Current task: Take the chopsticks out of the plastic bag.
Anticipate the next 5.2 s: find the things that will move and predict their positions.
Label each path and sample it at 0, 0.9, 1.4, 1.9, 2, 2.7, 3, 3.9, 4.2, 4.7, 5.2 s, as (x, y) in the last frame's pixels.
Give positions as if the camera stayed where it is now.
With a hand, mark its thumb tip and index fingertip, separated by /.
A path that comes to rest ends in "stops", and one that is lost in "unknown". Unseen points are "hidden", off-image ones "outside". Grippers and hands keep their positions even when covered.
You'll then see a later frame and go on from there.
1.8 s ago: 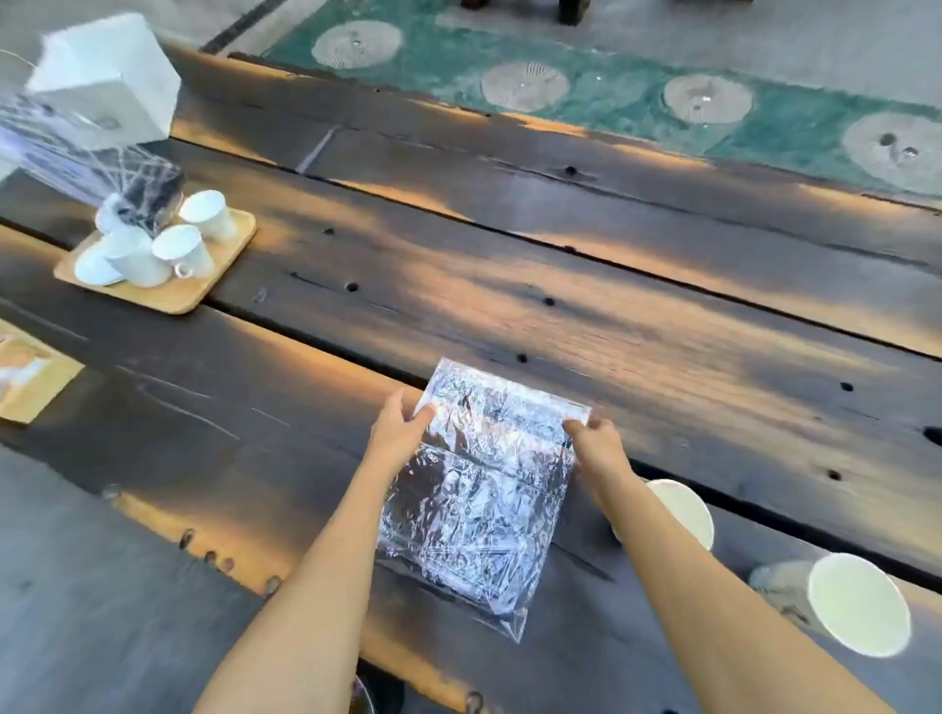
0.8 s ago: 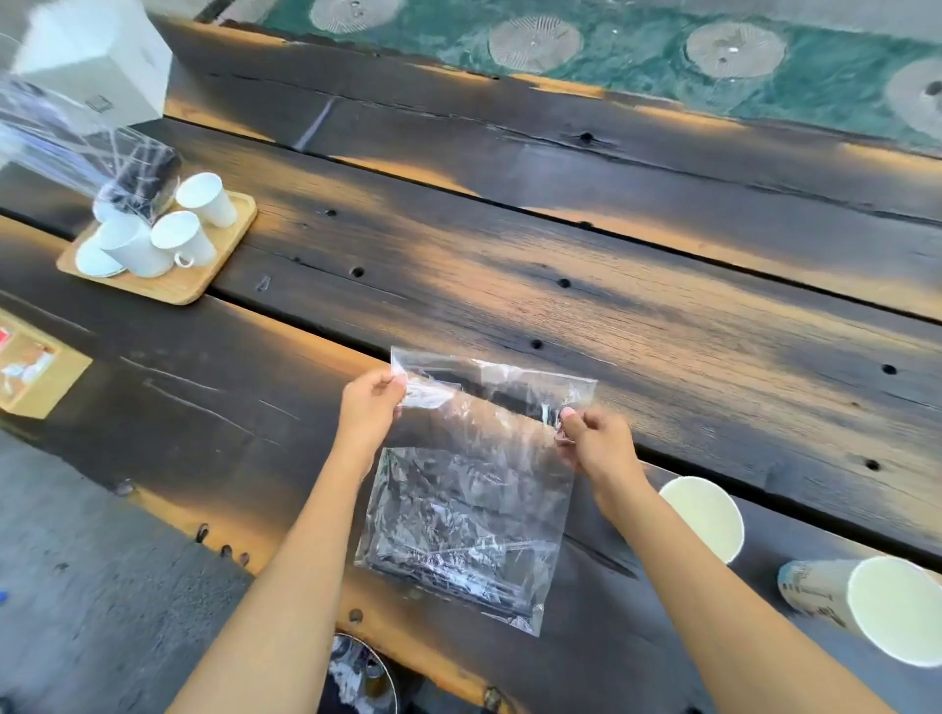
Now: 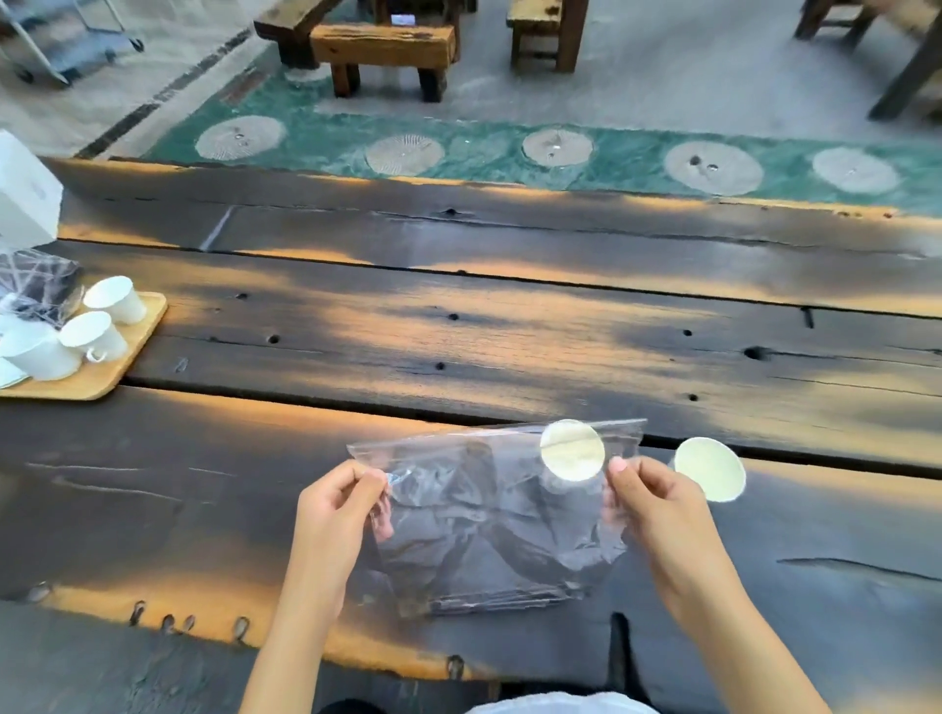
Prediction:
clear plastic bag: (497, 515) (641, 520) (674, 536) (639, 649) (646, 657) (654, 616) (615, 629) (576, 594) (530, 577) (592, 550) (617, 540)
left hand: (376, 477)/(380, 509) (509, 479)/(517, 453) (599, 503)/(596, 468) (590, 532)/(578, 457) (594, 535)/(579, 460) (585, 549)/(588, 482) (629, 528)/(623, 519) (526, 495)/(511, 499) (459, 470)/(456, 481) (431, 453)/(415, 402) (555, 479)/(548, 419)
right hand: (605, 460)/(605, 499) (807, 478)/(801, 500) (697, 482)/(680, 453) (593, 522)/(592, 525) (597, 519)/(597, 530) (636, 478)/(643, 507) (607, 512)/(609, 527) (711, 467)/(684, 392) (650, 473)/(622, 451) (741, 450)/(710, 489) (752, 454)/(732, 501)

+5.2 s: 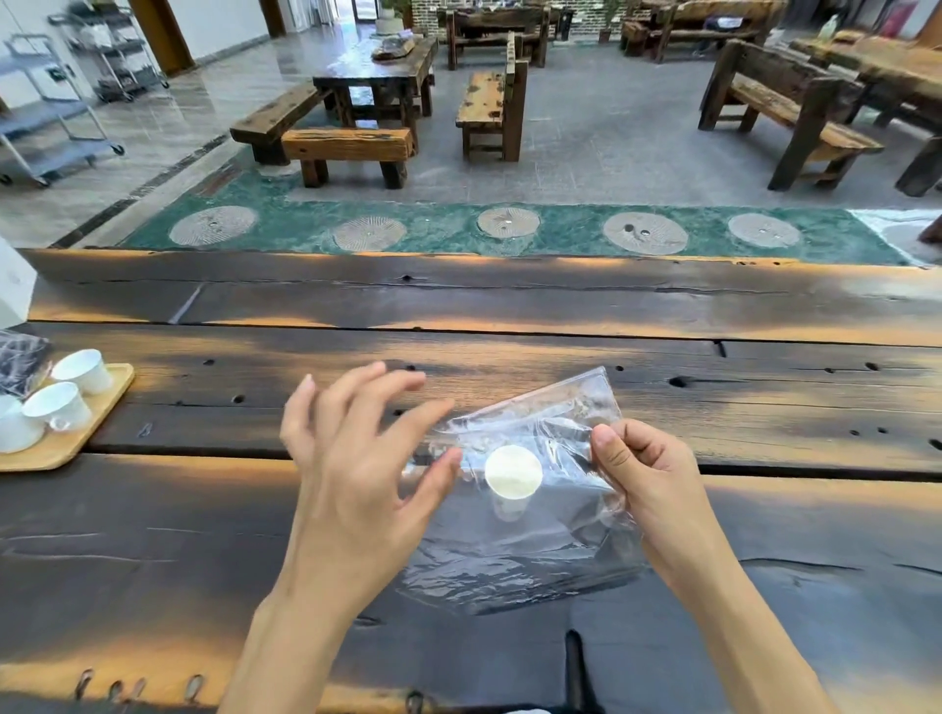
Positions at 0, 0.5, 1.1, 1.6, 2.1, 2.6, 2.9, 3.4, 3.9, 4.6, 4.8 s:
clear plastic bag: (508, 504) (484, 527) (464, 547) (447, 570) (447, 566) (519, 404) (526, 336) (528, 398) (522, 444) (514, 453) (517, 457)
bunch of bare black chopsticks: hidden hidden hidden hidden hidden (525, 556) (491, 475) (407, 456) (380, 453) (375, 454) (384, 458)
left hand: (447, 450)/(442, 406) (453, 443)/(448, 431) (492, 438)/(475, 437) (489, 437)/(477, 437) (468, 399)/(462, 413) (347, 409)/(314, 374) (484, 462)/(519, 469) (441, 456)/(435, 448) (409, 464)/(407, 455) (405, 461)/(406, 450) (405, 456)/(410, 447)
right hand: (595, 421)/(592, 463) (587, 444)/(587, 484) (568, 454)/(570, 497) (544, 464)/(550, 508) (551, 468)/(556, 512) (660, 358)/(637, 385) (669, 313)/(649, 327) (736, 357)/(735, 336) (684, 424)/(664, 392) (636, 437)/(643, 439) (645, 437)/(650, 435)

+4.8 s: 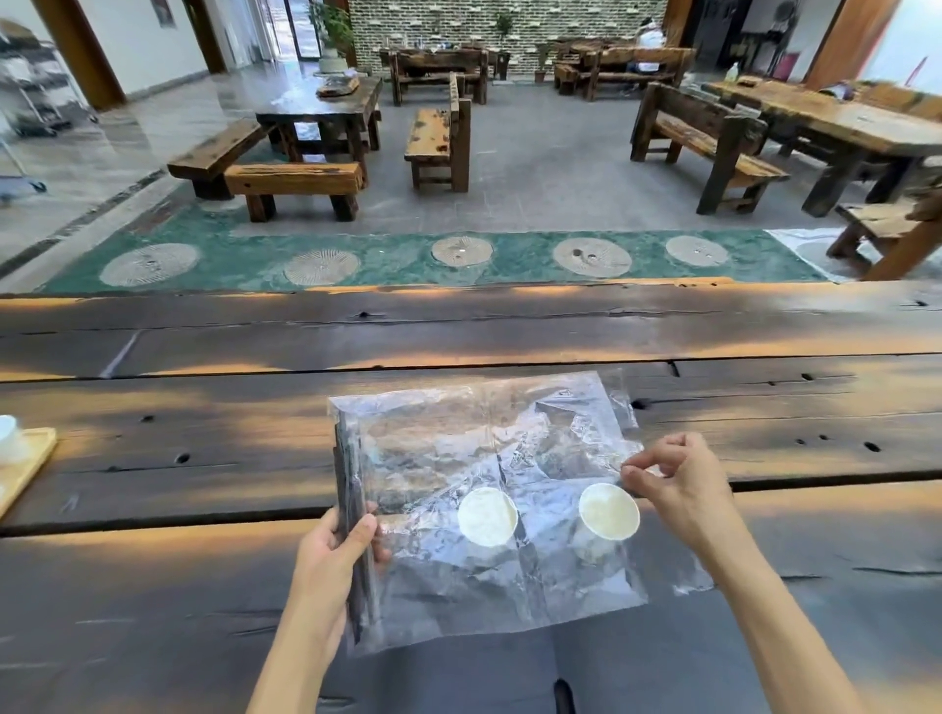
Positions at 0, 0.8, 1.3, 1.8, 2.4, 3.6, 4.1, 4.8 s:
clear plastic bag: (493, 508) (557, 536) (524, 571) (523, 578) (519, 579) (374, 595) (339, 629) (251, 574)
bunch of bare black chopsticks: (350, 523) (376, 518) (397, 525) (417, 528) (434, 535) (376, 544) (381, 613) (412, 600)
left hand: (374, 518)/(378, 507) (373, 503)/(397, 513) (395, 510)/(415, 506) (409, 524)/(411, 525) (357, 527)/(363, 531) (206, 590)/(226, 607) (198, 608)/(214, 618) (119, 663)/(134, 673)
right hand: (618, 475)/(623, 474) (554, 522)/(520, 508) (413, 518)/(420, 485) (391, 523)/(410, 508) (425, 507)/(438, 520) (353, 527)/(360, 542) (355, 601)/(379, 610) (405, 582)/(418, 582)

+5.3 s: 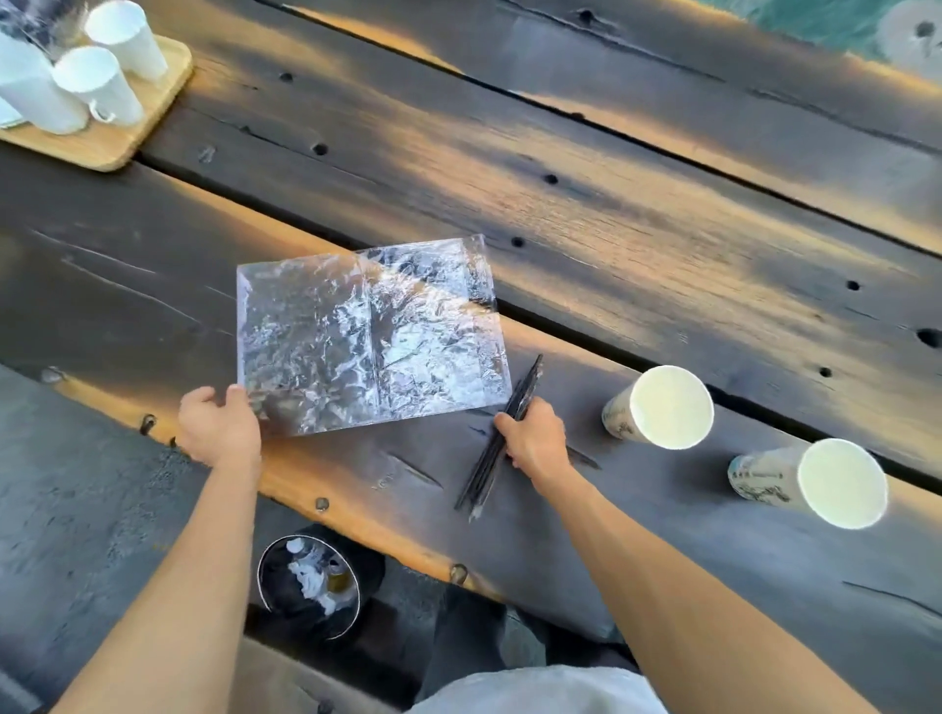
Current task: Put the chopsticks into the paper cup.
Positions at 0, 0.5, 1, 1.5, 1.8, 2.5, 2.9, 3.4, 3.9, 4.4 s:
bunch of bare black chopsticks: (497, 436) (485, 428) (496, 422) (496, 427) (547, 433) (570, 461) (569, 459) (569, 451) (558, 446) (641, 422)
bunch of plastic-wrapped chopsticks: (505, 445) (536, 432) stops
left hand: (234, 389)/(221, 394) (438, 430)/(437, 419) (484, 443)/(472, 440) (493, 443)/(493, 435) (505, 445)/(514, 456) (481, 449)/(477, 443) (475, 450)/(470, 449) (507, 452)/(509, 456) (540, 443)/(546, 446) (582, 458)/(589, 478)
right hand: (502, 417)/(510, 424) (548, 458)/(549, 462) (550, 478)/(536, 477) (507, 439)/(506, 454) (530, 422)/(514, 440) (553, 459)/(543, 446) (550, 454)/(536, 444) (546, 445)/(530, 434) (528, 417)/(505, 421) (589, 387)/(580, 399)

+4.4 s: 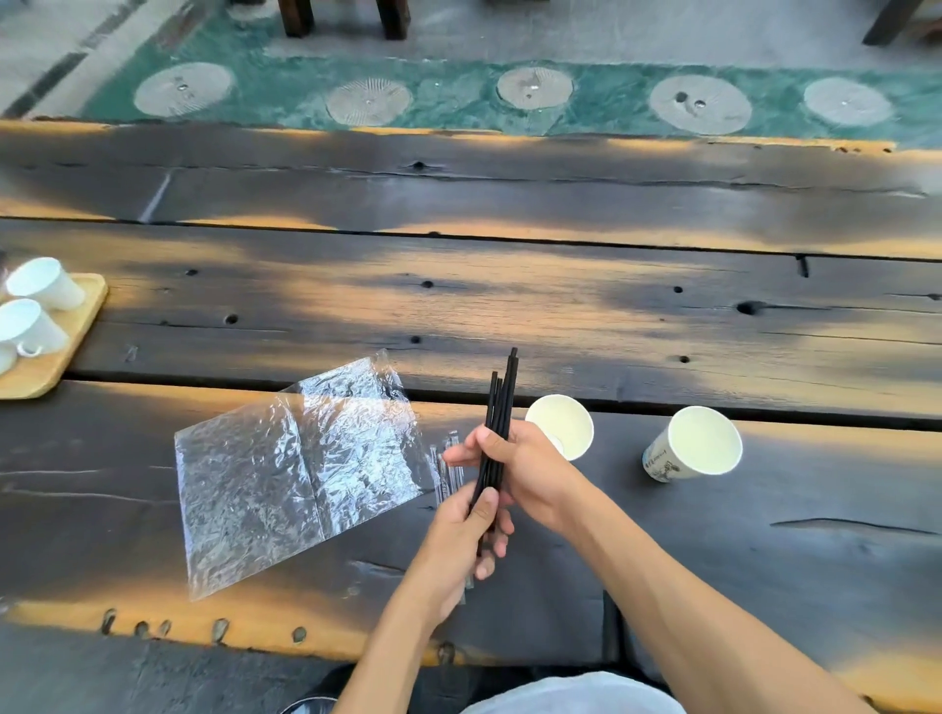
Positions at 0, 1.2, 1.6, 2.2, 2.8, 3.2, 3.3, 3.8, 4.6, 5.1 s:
bunch of bare black chopsticks: (495, 442) (607, 397) (590, 412) (581, 415) stops
bunch of plastic-wrapped chopsticks: (447, 486) (447, 486) (466, 514) (464, 503) (490, 479) (548, 473) (559, 468) (811, 433) (725, 435) (725, 435)
left hand: (494, 491)/(510, 507) (495, 458)/(512, 470) (452, 491)/(463, 493) (471, 521)/(447, 516) (493, 494)/(498, 515) (553, 479)/(560, 498) (562, 475)/(571, 498) (550, 504)/(556, 492) (517, 581)/(500, 528) (501, 553)/(486, 500)
right hand: (478, 432)/(472, 443) (627, 375)/(628, 381) (601, 395)/(600, 403) (662, 412)/(650, 401) (540, 478)/(531, 468) (539, 442)/(536, 446) (548, 449)/(546, 449) (818, 421)/(824, 428) (741, 429)/(742, 435) (832, 356)/(850, 334)

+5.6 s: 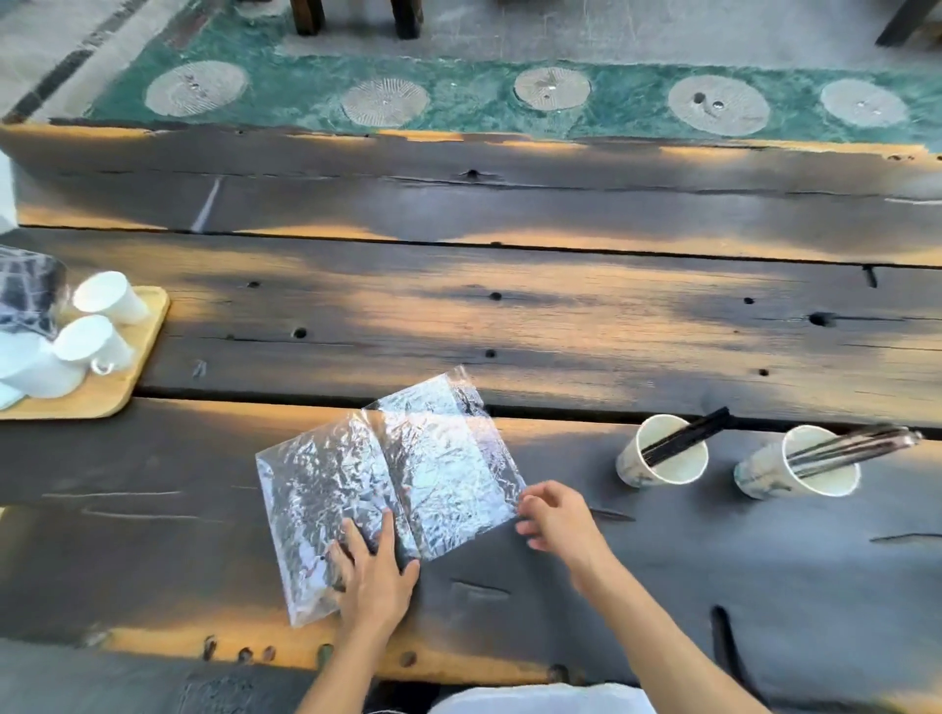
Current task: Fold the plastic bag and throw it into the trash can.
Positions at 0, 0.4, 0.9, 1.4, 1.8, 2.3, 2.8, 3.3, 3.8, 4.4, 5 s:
clear plastic bag: (390, 490) (435, 487) (449, 490) (452, 492) (474, 455) (472, 460) (468, 488) (475, 492) (472, 491) (471, 487) (465, 489)
left hand: (417, 554)/(388, 508) (470, 534)/(439, 523) (409, 500)/(406, 489) (388, 406)/(383, 392) (408, 382)/(406, 373) (382, 405)/(391, 402) (365, 467)/(375, 463) (385, 529)/(372, 503) (379, 538)/(373, 519) (421, 541)/(430, 534) (427, 471)/(437, 466)
right hand: (532, 501)/(523, 500) (520, 512)/(521, 503) (543, 455)/(545, 449) (555, 424)/(561, 413) (547, 362)/(548, 356) (558, 389)/(551, 386) (573, 488)/(550, 482) (565, 506)/(563, 485) (573, 529)/(562, 518) (522, 525)/(514, 527) (570, 528)/(557, 529)

